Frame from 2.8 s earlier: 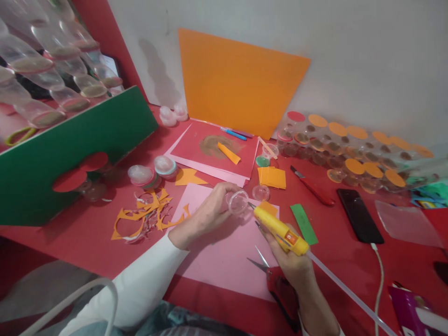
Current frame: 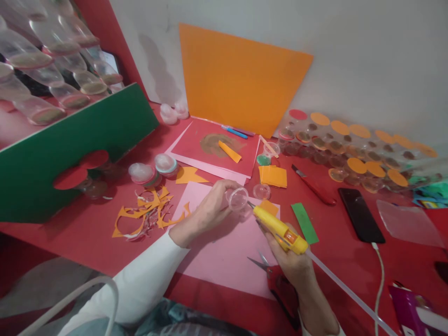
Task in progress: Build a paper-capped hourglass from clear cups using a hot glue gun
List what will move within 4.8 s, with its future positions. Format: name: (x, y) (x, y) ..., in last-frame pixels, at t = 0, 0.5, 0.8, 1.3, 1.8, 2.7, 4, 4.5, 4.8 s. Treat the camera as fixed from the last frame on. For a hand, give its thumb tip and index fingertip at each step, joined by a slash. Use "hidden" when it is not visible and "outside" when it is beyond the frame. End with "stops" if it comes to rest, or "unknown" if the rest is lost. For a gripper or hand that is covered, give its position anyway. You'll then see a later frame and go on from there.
yellow hot glue gun: (281, 231) (280, 231) (279, 230) (294, 236) (281, 227) (276, 228) (278, 227) stops
right hand: (268, 231)/(266, 231) (268, 232)/(269, 232) (266, 233)/(267, 230) (277, 247)/(270, 245) (257, 232)/(251, 229) (264, 231)/(262, 231) (264, 231)/(266, 225) stops

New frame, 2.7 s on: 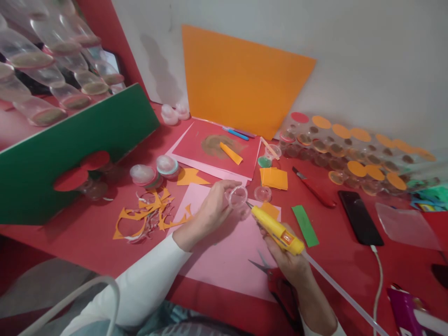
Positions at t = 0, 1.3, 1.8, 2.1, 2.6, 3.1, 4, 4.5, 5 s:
right hand: (266, 233)/(264, 233) (266, 234)/(267, 228) (266, 233)/(266, 224) (266, 232)/(266, 224) (266, 235)/(265, 229) (267, 234)/(265, 230) (263, 235)/(264, 230) (265, 234)/(265, 235) (264, 234)/(266, 226)

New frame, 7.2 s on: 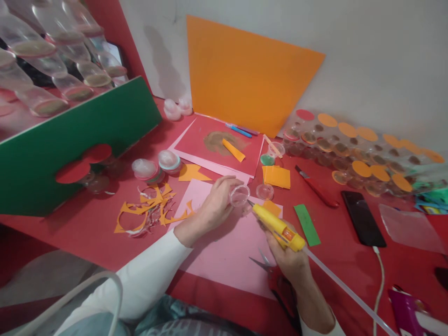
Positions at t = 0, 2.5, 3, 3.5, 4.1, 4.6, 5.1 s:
right hand: (265, 232)/(270, 221) (264, 233)/(264, 234) (267, 231)/(265, 237) (265, 231)/(266, 234) (264, 231)/(270, 222) (266, 229)/(270, 222) unknown

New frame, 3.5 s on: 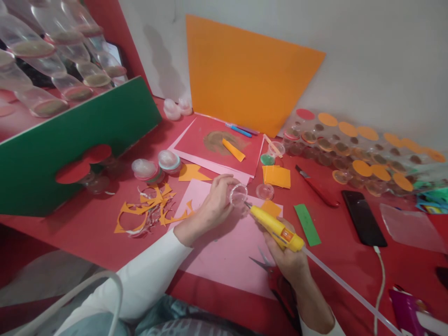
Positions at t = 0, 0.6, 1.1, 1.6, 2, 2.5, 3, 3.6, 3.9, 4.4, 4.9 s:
right hand: (265, 231)/(266, 234) (264, 231)/(270, 222) (266, 229)/(270, 222) unknown

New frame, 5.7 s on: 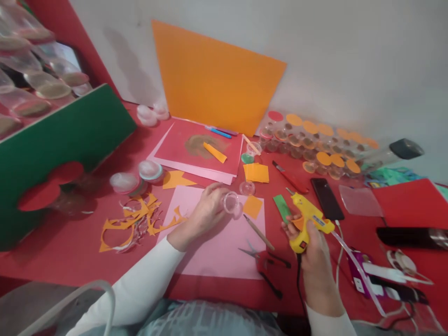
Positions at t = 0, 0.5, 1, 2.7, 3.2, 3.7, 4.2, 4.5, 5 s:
yellow hot glue gun: (308, 217) (304, 225) (300, 227) hidden hidden (299, 230) stops
clear plastic cup hourglass: (231, 203) (231, 200) (230, 199) (229, 201) (228, 199) (223, 200) (226, 214) (228, 223) (231, 224)
orange paper square: (259, 173) (259, 173) (259, 173) hidden (276, 166) (233, 231) (231, 228) stops
red-handled scissors: (264, 261) (264, 261) (264, 261) (264, 261) (264, 261) (261, 260) (257, 260) (263, 252) (263, 256)
wooden pencil: (258, 233) (258, 233) (258, 233) (258, 233) (258, 233) (258, 233) (259, 229) (273, 220) (273, 215)
left hand: (228, 207)/(233, 198) (228, 205)/(229, 191) (226, 203)/(227, 189) (227, 206)/(228, 190) (226, 204)/(224, 187) (224, 203)/(222, 182) (224, 221)/(226, 207) (227, 227)/(233, 213) (227, 231)/(236, 214)
right hand: (304, 217)/(295, 219) (302, 225)/(297, 226) (303, 231)/(298, 234) unknown

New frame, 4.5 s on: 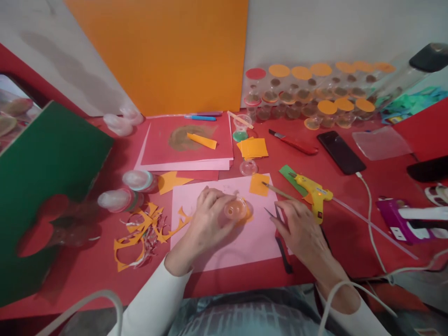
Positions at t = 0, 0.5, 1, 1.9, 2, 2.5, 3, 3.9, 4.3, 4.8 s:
left hand: (234, 214)/(237, 198) (236, 218)/(241, 198) (239, 219)/(237, 188) (239, 217)/(237, 186) (239, 216)/(237, 186) (238, 217)/(238, 186) (239, 216)/(236, 186) (241, 211)/(240, 191) stops
right hand: (274, 211)/(272, 203) (268, 197)/(262, 189) (261, 200)/(251, 194) (257, 201)/(249, 195) (253, 203)/(245, 196) (239, 212)/(234, 205) stops

